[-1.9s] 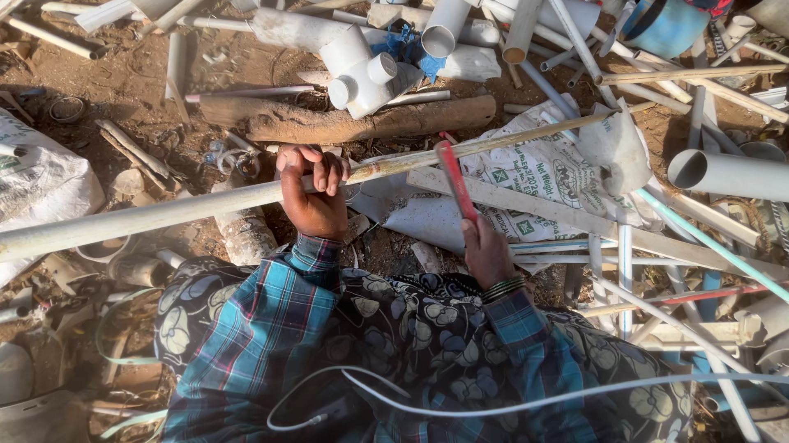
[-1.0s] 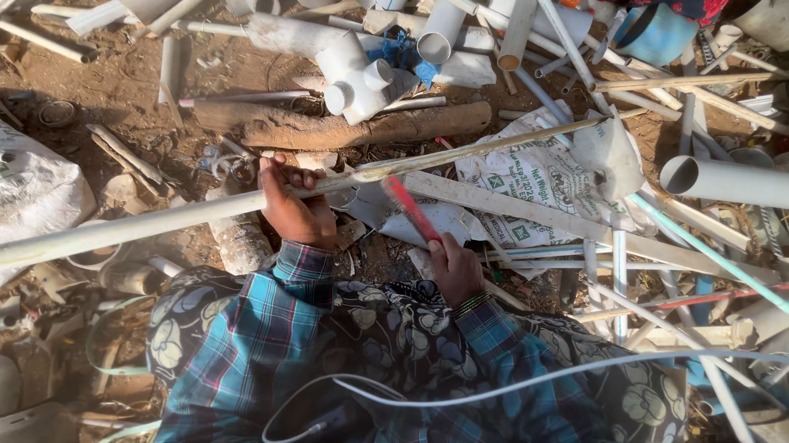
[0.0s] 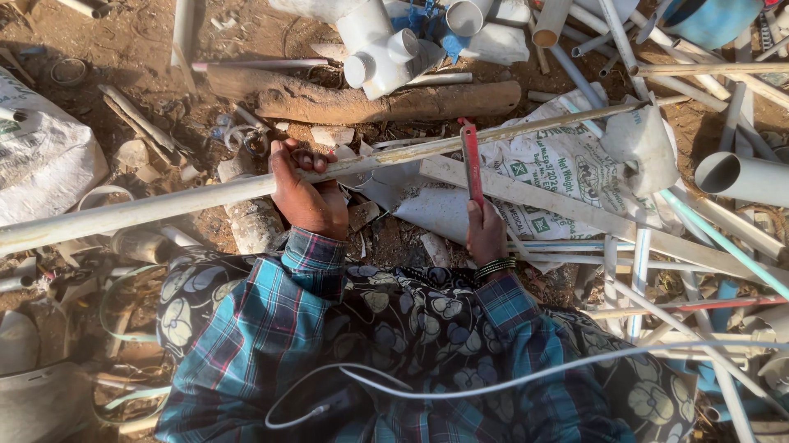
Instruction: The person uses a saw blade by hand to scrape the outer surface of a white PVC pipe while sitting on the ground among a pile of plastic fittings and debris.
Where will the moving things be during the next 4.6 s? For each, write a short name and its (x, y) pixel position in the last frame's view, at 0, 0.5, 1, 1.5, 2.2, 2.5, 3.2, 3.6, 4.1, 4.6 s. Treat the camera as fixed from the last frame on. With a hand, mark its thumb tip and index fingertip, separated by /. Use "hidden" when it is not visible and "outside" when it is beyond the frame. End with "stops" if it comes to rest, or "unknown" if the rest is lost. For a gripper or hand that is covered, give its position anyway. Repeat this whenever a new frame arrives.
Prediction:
long white PVC pipe: (264, 185) (260, 190) (269, 182) (271, 187) (272, 185) (272, 188) (271, 186) (286, 189) stops
red saw blade: (472, 165) (422, 170) (471, 171) (431, 180) (414, 190) (422, 182) (442, 172) (459, 170) (511, 153) (512, 145)
left hand: (273, 146)/(293, 148) (265, 152)/(281, 149) (278, 146)/(298, 146) (283, 150)/(301, 148) (282, 147)/(301, 148) (279, 150)/(300, 151) (285, 149)/(302, 148) (309, 151)/(330, 155) stops
right hand: (472, 201)/(467, 214) (446, 206)/(454, 207) (469, 209)/(465, 221) (442, 221)/(440, 227) (428, 232)/(435, 232) (433, 224)/(442, 225) (446, 218)/(445, 221) (468, 213)/(453, 212) (507, 191)/(520, 168) (505, 196)/(500, 171)

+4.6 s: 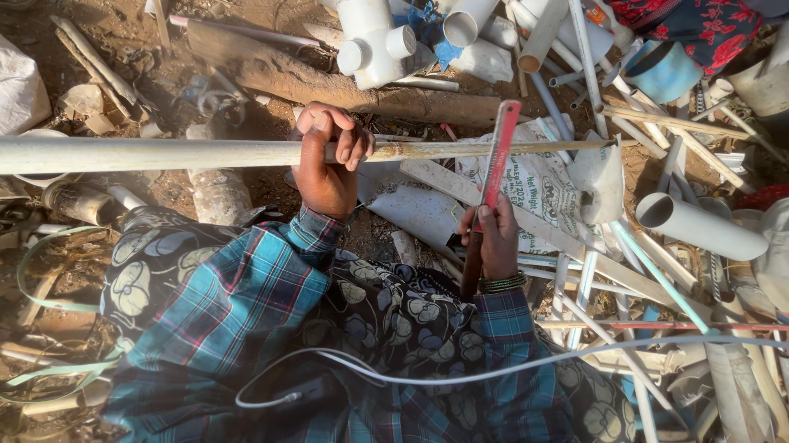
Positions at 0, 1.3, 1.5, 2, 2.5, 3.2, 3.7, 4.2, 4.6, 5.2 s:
long white PVC pipe: (290, 153) (270, 152) (268, 148) (270, 153) (278, 157) (273, 152) (274, 157) (271, 154) stops
red saw blade: (498, 158) (462, 183) (443, 185) (483, 171) (488, 181) (468, 174) (440, 181) (492, 182) (480, 178) (473, 179)
left hand: (318, 115)/(342, 126) (291, 118)/(308, 120) (285, 111)/(303, 115) (292, 119)/(308, 120) (296, 117)/(315, 123) (291, 117)/(307, 118) (293, 121)/(313, 125) (299, 119)/(314, 121) (294, 116)/(312, 121) (279, 111)/(302, 119)
right hand: (485, 203)/(482, 180) (465, 224)/(474, 192) (449, 232)/(459, 198) (476, 212)/(497, 178) (470, 218)/(499, 187) (456, 219)/(477, 187) (436, 222)/(457, 191) (477, 211)/(501, 184) (466, 213)/(493, 181) (455, 213)/(478, 178)

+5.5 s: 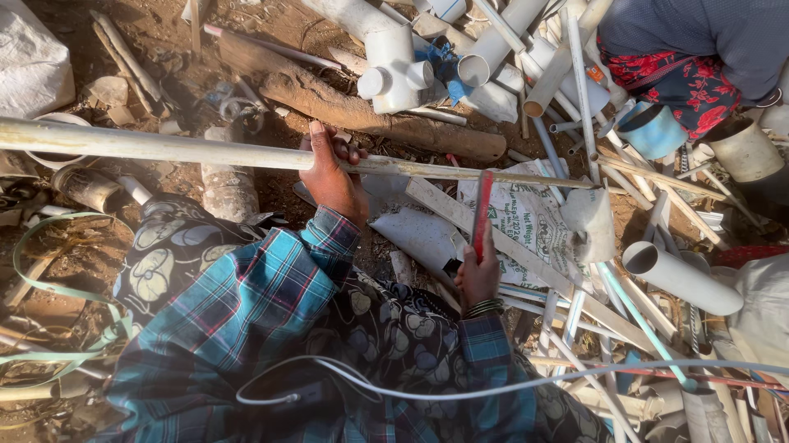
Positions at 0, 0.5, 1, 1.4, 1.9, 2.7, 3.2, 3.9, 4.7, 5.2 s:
long white PVC pipe: (296, 159) (296, 153) (299, 153) (303, 151) (289, 145) (256, 125) (260, 134) (254, 136) (270, 141) (270, 140)
red saw blade: (481, 215) (420, 214) (442, 222) (458, 215) (454, 205) (495, 187) (440, 158) (507, 180) (494, 167) (495, 165)
left hand: (313, 124)/(331, 135) (314, 120)/(334, 129) (318, 118)/(340, 128) (347, 121)/(367, 141) (373, 128)/(388, 143) (287, 93)/(319, 100) (312, 113)/(340, 125) (294, 113)/(325, 125) (306, 109)/(333, 122) (309, 113)/(336, 125)
right hand: (464, 246)/(488, 217) (427, 258)/(444, 224) (432, 254)/(450, 223) (442, 255)/(466, 221) (445, 254)/(467, 217) (481, 214)/(497, 186) (444, 206)/(455, 167) (491, 204)/(509, 177) (487, 200)/(506, 169) (486, 199)/(505, 168)

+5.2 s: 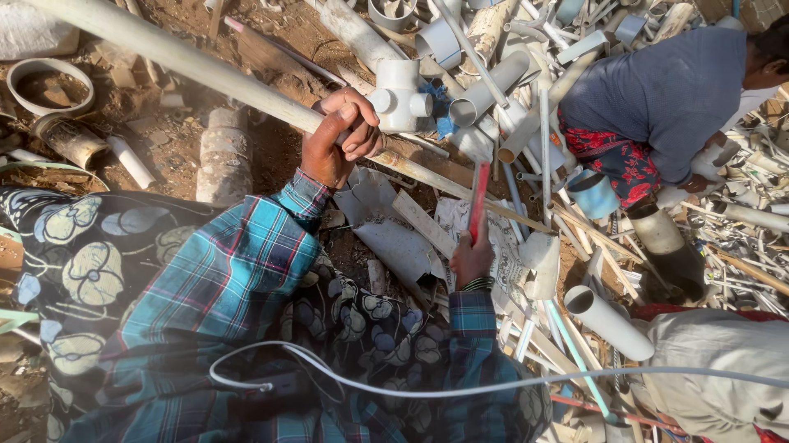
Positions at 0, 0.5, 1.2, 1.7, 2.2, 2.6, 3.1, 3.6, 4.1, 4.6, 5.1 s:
long white PVC pipe: (303, 118) (309, 120) (300, 121) (305, 128) (302, 149) (300, 153) (295, 167) (295, 164) (296, 148) (292, 117) (283, 111)
red saw blade: (478, 201) (424, 183) (488, 217) (441, 190) (459, 172) (444, 174) (467, 177) (482, 184) (456, 181) (438, 229) (401, 192)
left hand: (348, 104)/(368, 122) (350, 104)/(371, 124) (343, 104)/(364, 122) (358, 115)/(368, 121) (399, 147)/(411, 155) (415, 151)/(427, 161) (406, 150)/(409, 157) (406, 147)/(410, 156) (401, 140)/(409, 150) (330, 91)/(342, 103) (315, 87)/(329, 100)
right hand: (465, 230)/(486, 205) (423, 235)/(442, 202) (470, 230)/(492, 209) (433, 223)/(453, 197) (441, 213)/(466, 180) (439, 225)/(465, 187) (449, 211)/(480, 185) (454, 220)/(484, 198) (428, 225)/(461, 199) (429, 259)/(447, 232) (407, 240)/(423, 211)

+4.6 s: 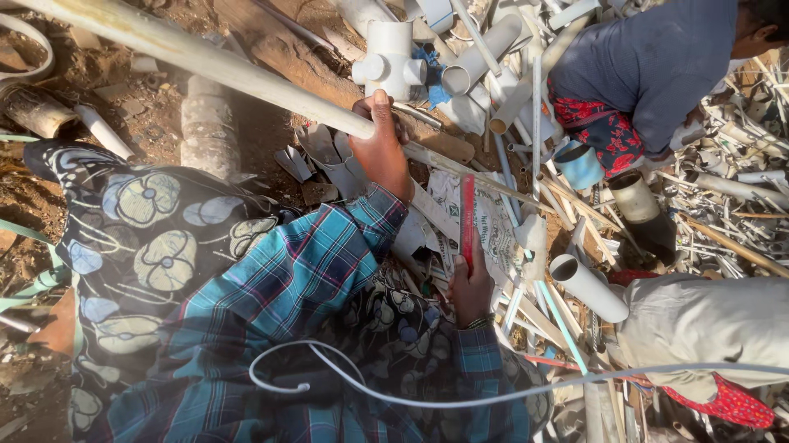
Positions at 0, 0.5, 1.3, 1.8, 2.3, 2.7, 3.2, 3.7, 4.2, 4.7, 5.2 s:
long white PVC pipe: (338, 118) (323, 109) (311, 118) (310, 127) (308, 124) (315, 128) (343, 129) (327, 115) (291, 83) (308, 87) (288, 77)
red saw blade: (467, 221) (430, 185) (457, 169) (469, 166) (481, 177) (461, 166) (478, 171) (477, 185) (492, 189) (487, 175) (484, 180)
left hand: (378, 93)/(386, 104) (356, 85)/(368, 97) (334, 94)/(343, 103) (337, 104)/(345, 110) (341, 103)/(349, 109) (349, 112)/(358, 115) (397, 118)/(409, 132) (367, 93)/(383, 106) (328, 73)/(352, 85) (330, 86)/(356, 98) (308, 67)/(335, 76)
right hand: (459, 252)/(476, 224) (436, 232)/(451, 203) (445, 205)/(467, 182) (459, 195)/(477, 178) (470, 199)/(489, 182) (445, 197)/(459, 176) (461, 198)/(480, 178) (460, 207)/(480, 190) (478, 212)/(496, 196) (474, 206)/(497, 186) (471, 210)/(491, 190)

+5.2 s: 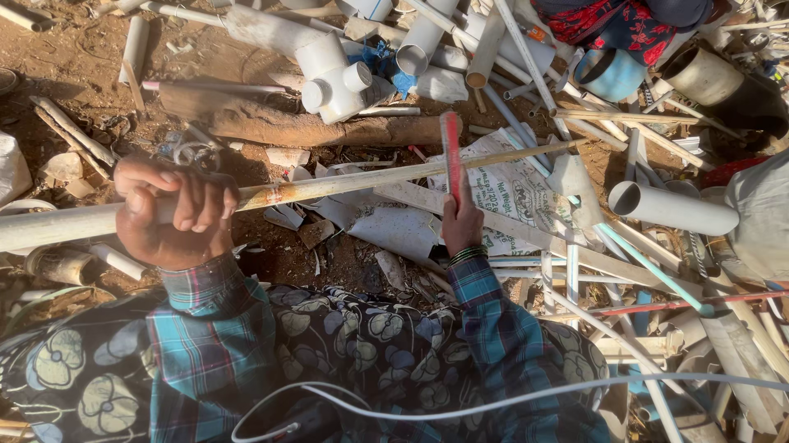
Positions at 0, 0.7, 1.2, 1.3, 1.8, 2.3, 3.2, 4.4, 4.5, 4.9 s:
long white PVC pipe: (113, 219) (236, 187) (235, 194) (230, 194) (231, 194) (232, 195) (251, 184) (258, 178) stops
red saw blade: (452, 158) (425, 158) (454, 164) (468, 167) (433, 165) (461, 169) (459, 159) (390, 170) (442, 160) (405, 163)
left hand: (133, 196)/(166, 188) (121, 161)/(160, 159) (122, 165)/(144, 154) (126, 165)/(149, 157) (151, 163)/(168, 149) (157, 169)/(172, 156) (165, 155)/(185, 148) (176, 153)/(196, 147) stops
right hand: (452, 195)/(466, 164) (427, 195)/(443, 165) (448, 196)/(463, 171) (459, 190)/(476, 168) (425, 195)/(441, 166) (448, 191)/(465, 166) (452, 185)/(471, 158) (399, 205)/(411, 176) (439, 189)/(454, 162) (411, 200)/(423, 172)

